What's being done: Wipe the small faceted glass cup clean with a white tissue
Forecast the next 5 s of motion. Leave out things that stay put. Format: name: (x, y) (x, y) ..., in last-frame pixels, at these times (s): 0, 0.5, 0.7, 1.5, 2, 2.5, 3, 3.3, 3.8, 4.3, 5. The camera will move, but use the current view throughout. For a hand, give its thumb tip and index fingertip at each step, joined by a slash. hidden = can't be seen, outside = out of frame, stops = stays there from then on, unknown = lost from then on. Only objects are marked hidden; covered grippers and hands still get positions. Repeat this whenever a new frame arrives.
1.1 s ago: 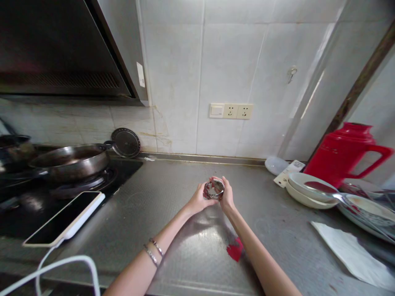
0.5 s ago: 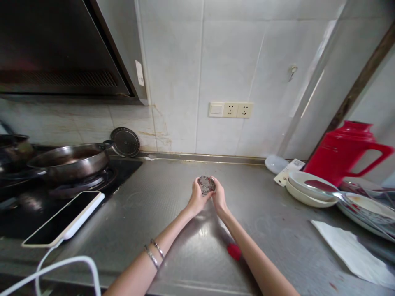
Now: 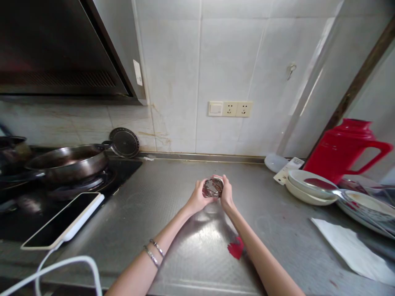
small faceted glass cup: (212, 188) (212, 188) (209, 186) (210, 187) (210, 188) (207, 186) (211, 188) (210, 189) (209, 186) (210, 189) (203, 184)
left hand: (216, 199)/(210, 181) (217, 198)/(209, 181) (214, 194)/(205, 180) (216, 198)/(207, 180) (217, 199)/(207, 180) (215, 198)/(201, 178) (217, 200)/(207, 180) (217, 199)/(207, 181) (215, 196)/(204, 178) (217, 199)/(208, 181) (211, 191)/(200, 178)
right hand: (223, 175)/(214, 177) (221, 177)/(212, 179) (218, 178)/(210, 179) (218, 179)/(213, 181) (218, 176)/(209, 177) (215, 178)/(210, 177) (220, 176)/(211, 177) (219, 178)/(210, 178) (217, 179)/(212, 177) (219, 178)/(210, 179) (214, 181)/(210, 177)

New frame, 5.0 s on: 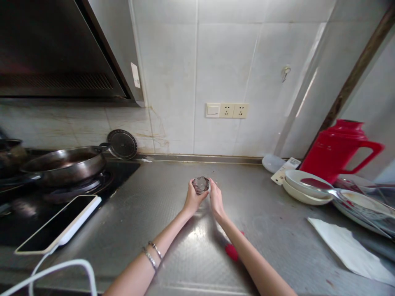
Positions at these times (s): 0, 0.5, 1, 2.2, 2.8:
small faceted glass cup: (201, 185) (207, 189) (202, 186) (206, 187) (208, 188)
left hand: (208, 192)/(197, 180) (213, 198)/(205, 181) (211, 193)/(198, 181) (214, 196)/(202, 179) (215, 197)/(204, 180)
right hand: (211, 182)/(207, 178) (218, 178)/(209, 177) (212, 181)/(206, 178) (216, 178)/(207, 179) (220, 177)/(211, 176)

